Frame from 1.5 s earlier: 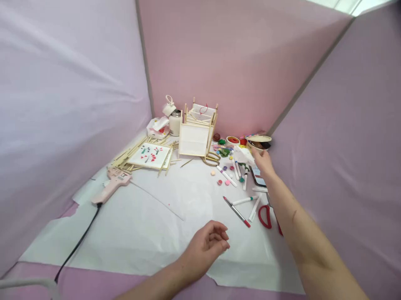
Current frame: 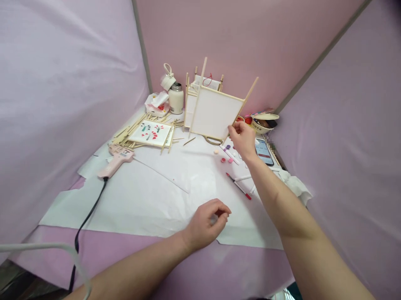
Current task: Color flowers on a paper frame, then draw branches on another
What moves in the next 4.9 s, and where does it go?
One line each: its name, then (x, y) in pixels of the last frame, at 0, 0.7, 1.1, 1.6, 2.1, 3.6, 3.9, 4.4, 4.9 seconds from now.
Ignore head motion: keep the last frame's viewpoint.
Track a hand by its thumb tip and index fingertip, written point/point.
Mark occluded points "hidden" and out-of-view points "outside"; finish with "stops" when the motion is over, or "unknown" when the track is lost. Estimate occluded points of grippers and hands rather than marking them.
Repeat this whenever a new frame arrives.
blank paper frame with wooden sticks: (216, 114) (222, 204) (226, 187) (230, 174) (227, 185) (225, 185) (225, 185) (220, 184) (219, 185)
small peach disc: (216, 152) (216, 152) (216, 152) (216, 152) (216, 152) (231, 144) (232, 143) hidden hidden
left hand: (225, 218)/(231, 216) (201, 196)/(204, 179) (204, 183)/(207, 166) (212, 169)/(219, 155) (205, 179)/(213, 167) (196, 185)/(200, 183) (196, 184)/(200, 183) (208, 197)/(210, 190) (208, 196)/(209, 190)
right hand: (231, 127)/(231, 131) (238, 192)/(232, 192) (242, 181)/(234, 177) (244, 182)/(240, 177) (244, 188)/(239, 182) (234, 144)/(230, 146) (234, 144)/(231, 143) (237, 186)/(232, 178) (236, 187)/(231, 181)

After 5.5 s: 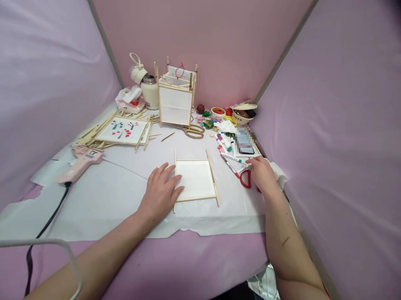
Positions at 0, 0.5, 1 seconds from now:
plain white marker: (246, 167) (246, 168) (270, 173)
right hand: (254, 167)/(245, 162) (253, 169)/(246, 168) (261, 162)/(264, 167)

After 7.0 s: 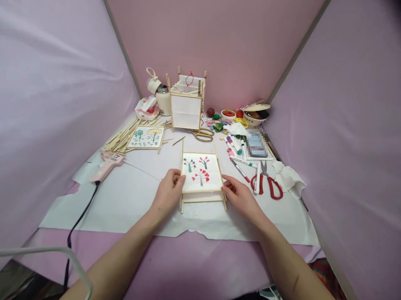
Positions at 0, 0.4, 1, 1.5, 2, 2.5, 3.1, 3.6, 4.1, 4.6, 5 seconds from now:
white marker with green band: (243, 162) (243, 162) (241, 160) (230, 168) (229, 197) (223, 177) (220, 179) stops
left hand: (184, 175)/(183, 176) (184, 183)/(182, 186) (185, 184)/(181, 187) (200, 190)/(196, 183) (211, 212)/(203, 223) (211, 220)/(206, 220) stops
right hand: (224, 187)/(220, 176) (232, 182)/(228, 175) (250, 163)/(247, 161) (222, 173)/(224, 171) (226, 184)/(229, 196) (217, 174)/(214, 176) (214, 176)/(218, 180) stops

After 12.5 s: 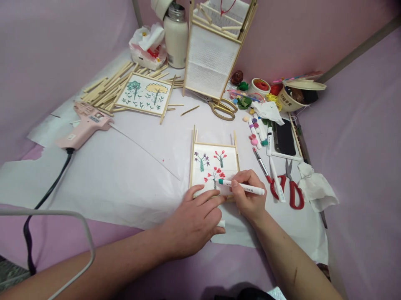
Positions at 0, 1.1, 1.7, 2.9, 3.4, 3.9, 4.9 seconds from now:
white marker with green band: (242, 187) (239, 190) (238, 188) (244, 191) (242, 190) (244, 189) (253, 195)
right hand: (233, 182)/(237, 187) (229, 187)/(232, 189) (228, 185)/(232, 188) (235, 185)/(238, 190) (233, 184)/(236, 189) (236, 181)/(239, 188) (244, 188)/(246, 194)

